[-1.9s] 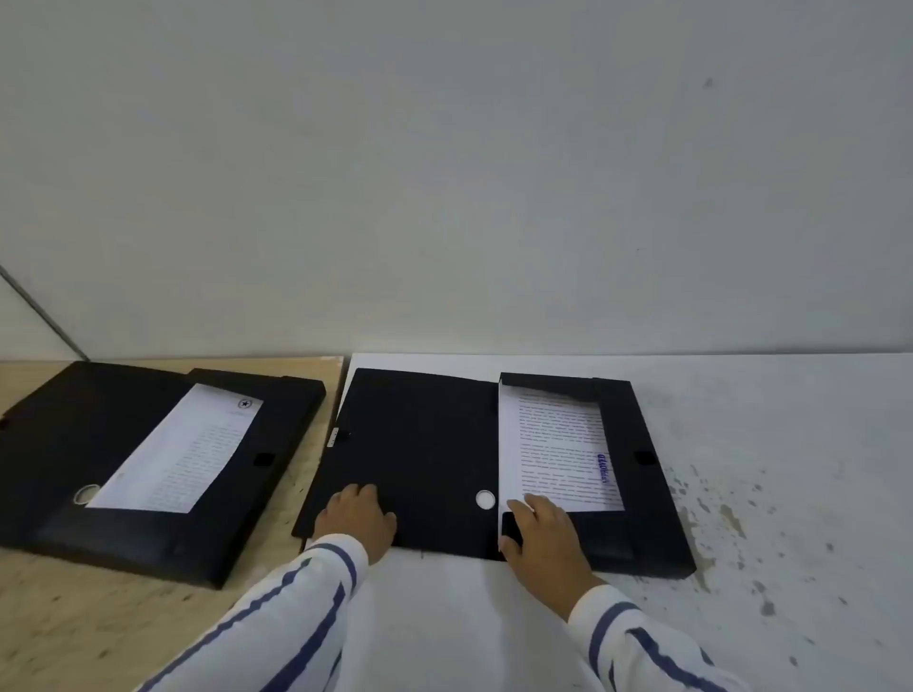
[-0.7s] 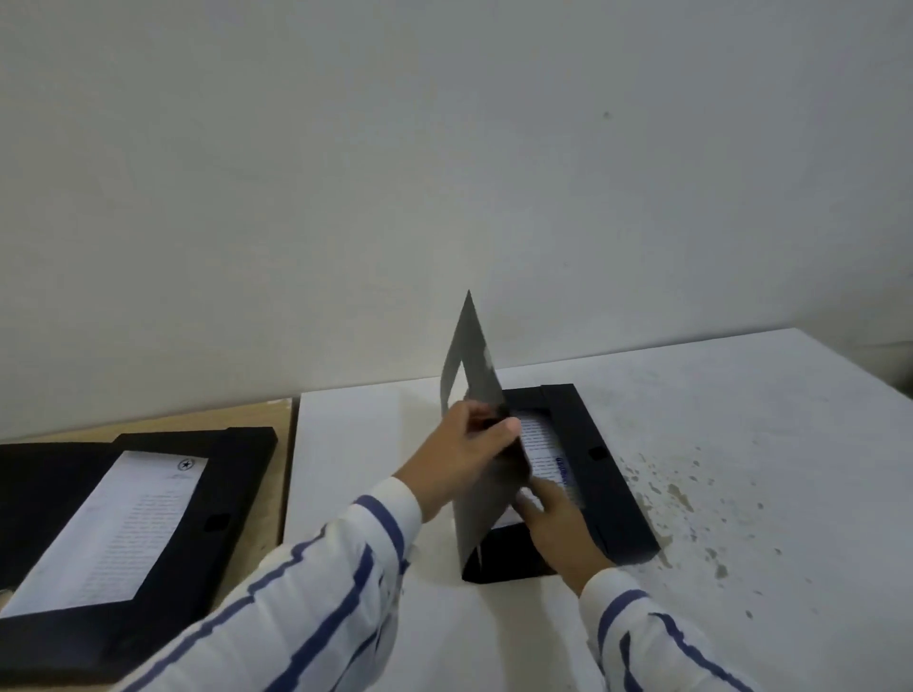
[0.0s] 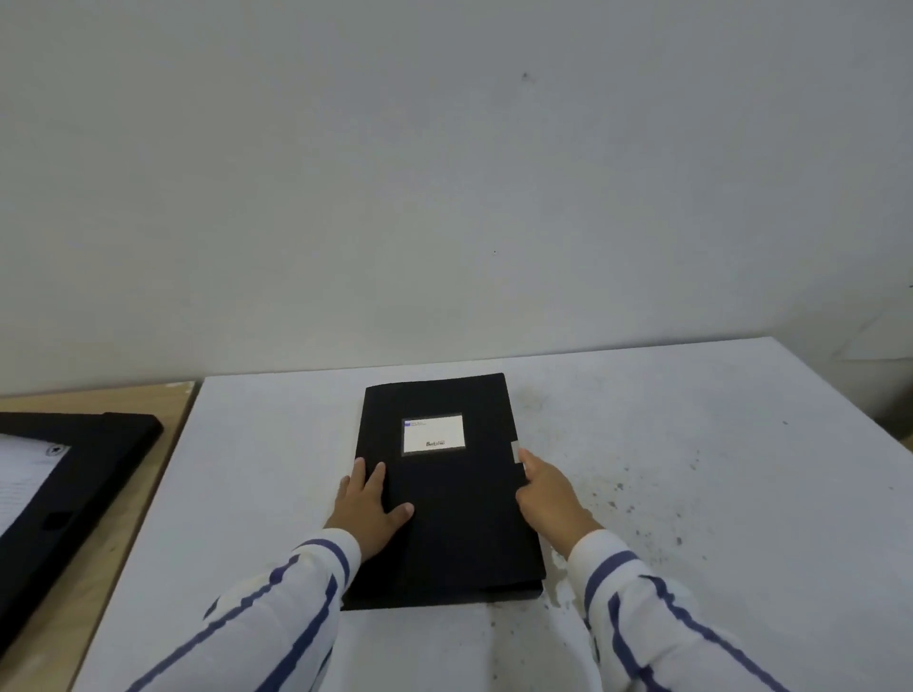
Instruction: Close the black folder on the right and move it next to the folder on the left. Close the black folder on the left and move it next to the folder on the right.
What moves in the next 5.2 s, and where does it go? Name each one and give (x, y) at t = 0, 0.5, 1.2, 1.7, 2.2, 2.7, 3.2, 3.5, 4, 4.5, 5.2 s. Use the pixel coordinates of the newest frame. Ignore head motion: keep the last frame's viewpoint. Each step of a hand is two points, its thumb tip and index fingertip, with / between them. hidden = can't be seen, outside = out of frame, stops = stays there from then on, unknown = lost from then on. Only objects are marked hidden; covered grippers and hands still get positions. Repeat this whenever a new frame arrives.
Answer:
black box folder with white label: (442, 485) (435, 492) (439, 440) (438, 436) stops
black box folder with white label: (50, 499) (50, 499) (50, 499) (50, 499) (50, 499) (50, 499) (50, 499) (50, 499) (28, 514) (40, 515) (43, 512)
left hand: (412, 500)/(378, 459) (407, 505)/(374, 462) (415, 446)/(378, 415) (413, 444)/(378, 413) (367, 464)/(336, 437) (169, 525)/(139, 494) outside outside outside outside outside
right hand: (521, 486)/(512, 452) (494, 498)/(516, 471) (495, 436)/(507, 414) (490, 431)/(503, 410) (401, 476)/(406, 437) (191, 530)/(203, 476) outside outside outside outside outside

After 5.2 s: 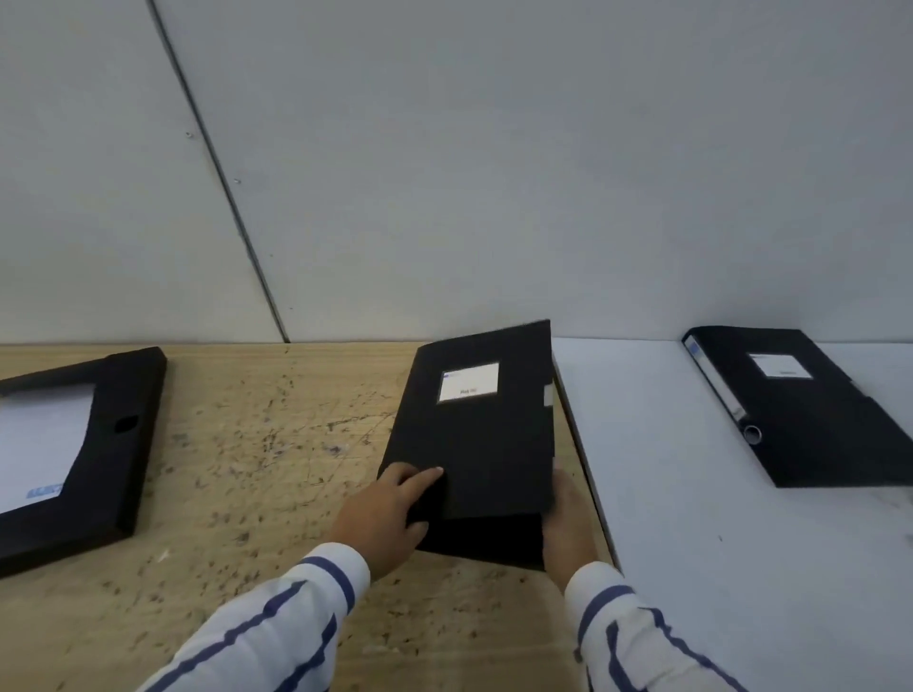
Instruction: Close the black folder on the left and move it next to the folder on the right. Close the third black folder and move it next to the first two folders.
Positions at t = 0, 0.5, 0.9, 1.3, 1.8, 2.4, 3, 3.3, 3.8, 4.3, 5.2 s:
black box folder with white label: (478, 439) (474, 453) (474, 451) (490, 441) (630, 418) (653, 412) (651, 406) stops
left hand: (425, 515)/(440, 459) (450, 533)/(446, 478) (429, 483)/(406, 438) (452, 472)/(423, 432) (611, 444)/(576, 411) (646, 437)/(607, 407) (641, 432)/(600, 399) (618, 430)/(584, 397) (489, 446)/(461, 416) (180, 562)/(156, 527) outside
right hand: (542, 461)/(516, 459) (530, 473)/(536, 448) (529, 483)/(542, 458) (558, 471)/(571, 440) (710, 443)/(710, 416) (732, 433)/(738, 407) (725, 425)/(725, 404) (685, 428)/(677, 405) (523, 454)/(508, 427) (217, 565)/(212, 522) (47, 546)/(41, 503)

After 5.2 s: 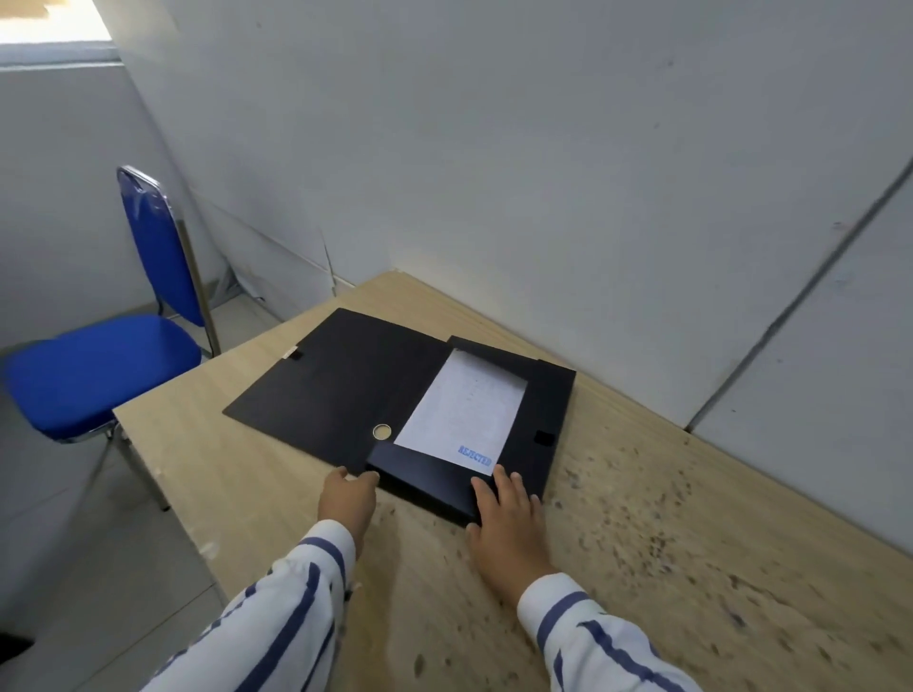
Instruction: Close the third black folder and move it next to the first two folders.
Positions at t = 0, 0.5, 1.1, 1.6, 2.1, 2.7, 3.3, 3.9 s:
black box folder with white label: (445, 417) (450, 417) (482, 411) (487, 427) (488, 430) (497, 438) (688, 548) outside
left hand: (371, 473)/(345, 468) (339, 425)/(338, 429) (397, 454)/(418, 414) (412, 471)/(434, 447) (425, 441)/(416, 407) (437, 448)/(425, 430) (629, 555)/(612, 520) outside
right hand: (471, 515)/(477, 471) (465, 509)/(480, 467) (494, 481)/(498, 461) (530, 470)/(556, 447) (517, 478)/(554, 449) (534, 497)/(572, 468) (780, 670)/(813, 622) outside

